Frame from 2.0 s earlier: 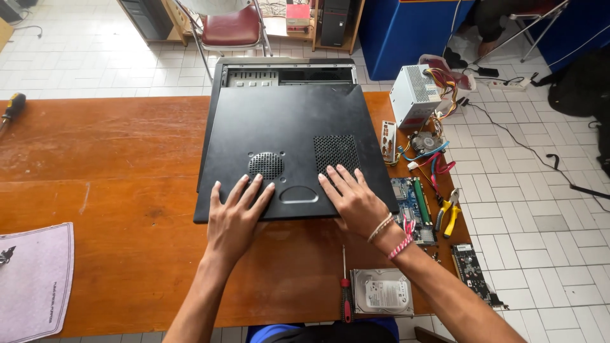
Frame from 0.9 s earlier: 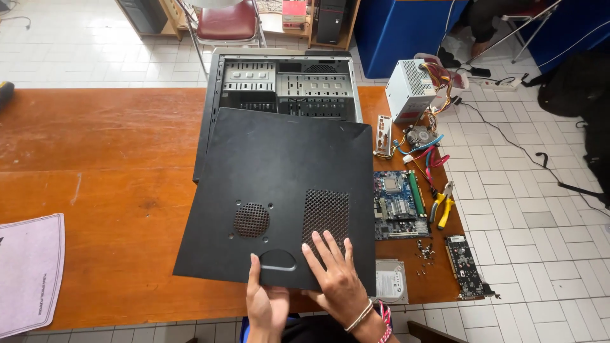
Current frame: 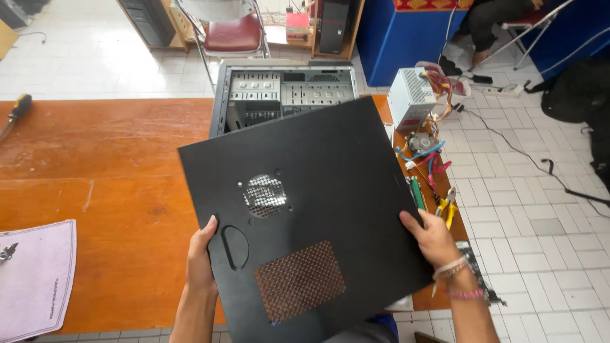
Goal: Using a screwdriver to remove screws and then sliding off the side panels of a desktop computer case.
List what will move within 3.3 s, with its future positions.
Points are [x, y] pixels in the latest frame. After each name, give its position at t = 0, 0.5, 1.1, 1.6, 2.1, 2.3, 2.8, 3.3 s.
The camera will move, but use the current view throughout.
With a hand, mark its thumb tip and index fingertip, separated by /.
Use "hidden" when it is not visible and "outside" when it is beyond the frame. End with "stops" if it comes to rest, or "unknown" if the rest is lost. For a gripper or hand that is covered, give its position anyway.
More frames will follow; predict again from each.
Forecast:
black vented side panel: [310, 219] [319, 249] [321, 257] [321, 247] [328, 211] [320, 204] [309, 200] [314, 213]
left hand: [213, 219]/[235, 219] [237, 260]/[229, 236] [226, 267]/[228, 251] [221, 255]/[226, 241] unknown
right hand: [402, 214]/[402, 226] [408, 270]/[401, 277] [418, 285]/[408, 288] [418, 277]/[414, 278] [421, 256]/[408, 253] [406, 264]/[395, 262] [464, 249]/[458, 242] [451, 239]/[434, 240]

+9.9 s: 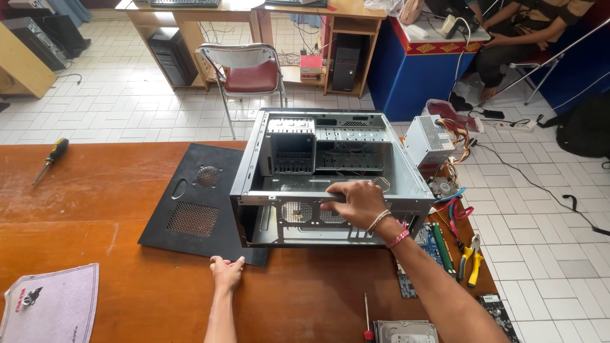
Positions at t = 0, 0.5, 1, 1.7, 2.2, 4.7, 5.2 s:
black vented side panel: [205, 202] [212, 187] [212, 187] [212, 187] [212, 187] [212, 176] [218, 178]
black desktop computer case: [329, 179] [332, 184] [334, 186] [343, 175] [300, 184] hidden hidden
left hand: [242, 256]/[222, 258] [236, 257]/[242, 257] [274, 234]/[289, 220] [286, 222]/[287, 215] [262, 248]/[262, 238] [261, 230]/[256, 210] [249, 264]/[253, 256]
right hand: [320, 206]/[326, 194] [324, 229]/[331, 217] [326, 223]/[333, 212] [298, 209]/[325, 196] [315, 253]/[359, 246] unknown

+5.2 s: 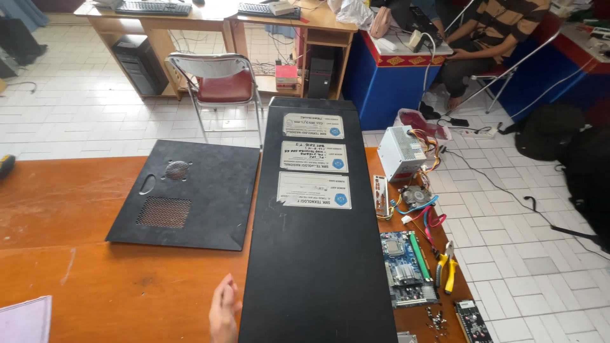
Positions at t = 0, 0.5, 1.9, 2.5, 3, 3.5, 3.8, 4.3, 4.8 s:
black desktop computer case: hidden [315, 221] [391, 237] [386, 233] [390, 237] [383, 235] [381, 235] [387, 234] [386, 237]
left hand: [227, 287]/[231, 277] [268, 328]/outside [293, 284]/[280, 271] [282, 283]/[274, 265] [326, 264]/[323, 231] [296, 258]/[285, 241] outside/[395, 269] outside/[312, 282] outside/[321, 296]

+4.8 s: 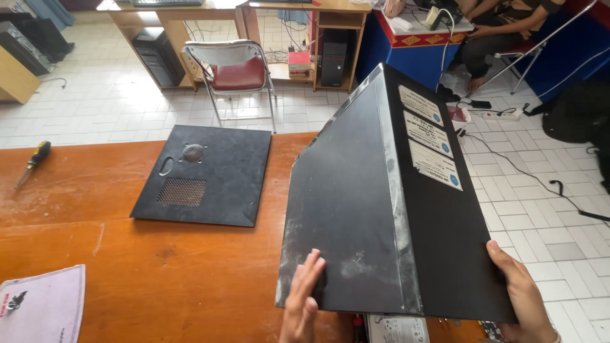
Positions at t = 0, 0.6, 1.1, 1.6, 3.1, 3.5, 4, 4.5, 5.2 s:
black desktop computer case: [386, 205] [379, 211] [330, 209] [320, 211] [317, 205] [309, 203] [306, 205] [306, 203] [289, 207]
left hand: [313, 302]/[322, 260] [274, 280]/[279, 278] [236, 281]/[233, 280] [234, 276]/[223, 272] [333, 291]/[341, 293] [326, 293]/[329, 299] [321, 293]/[328, 282] [203, 291]/[229, 282] [210, 277]/[227, 266]
right hand: [491, 241]/[461, 249] [488, 253]/[466, 260] [433, 246]/[416, 256] [421, 252]/[409, 255] [389, 258]/[375, 268] [394, 260]/[377, 274] [390, 263]/[378, 260] [398, 257]/[376, 256] [379, 269]/[356, 268]

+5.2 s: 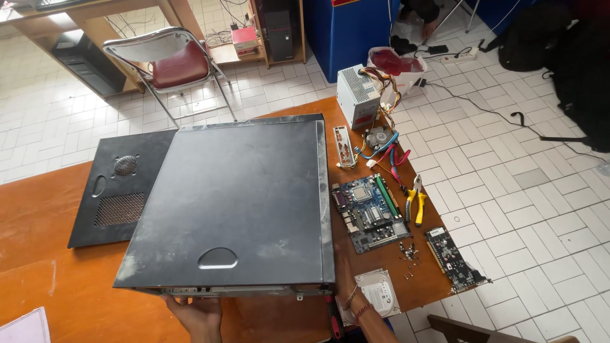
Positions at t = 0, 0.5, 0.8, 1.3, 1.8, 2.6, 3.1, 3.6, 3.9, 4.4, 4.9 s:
black desktop computer case: [236, 203] [247, 201] [242, 199] [233, 202] [238, 206] [241, 202] [247, 208] [251, 216] [246, 216] [239, 214] [239, 214]
red and black screwdriver: [331, 308] [331, 308] [331, 308] [326, 296] [324, 301] [334, 306] [321, 314] [329, 316] [329, 302] [264, 309] outside
left hand: [164, 293]/[182, 278] [178, 298]/[200, 276] [177, 294]/[199, 274] [168, 291]/[193, 270] [179, 295]/[201, 274] [185, 293]/[207, 268] [194, 294]/[217, 284] [209, 305]/[226, 299] [219, 306]/[223, 298] [219, 316]/[224, 304] outside
right hand: [338, 245]/[319, 247] [350, 230]/[332, 242] [358, 257]/[359, 251] [322, 307]/[334, 291] [327, 310]/[332, 298] [334, 314]/[341, 300] [323, 323]/[327, 314] [331, 321]/[328, 310] [331, 308]/[331, 295] [268, 320]/[267, 308] [211, 331]/[223, 321]

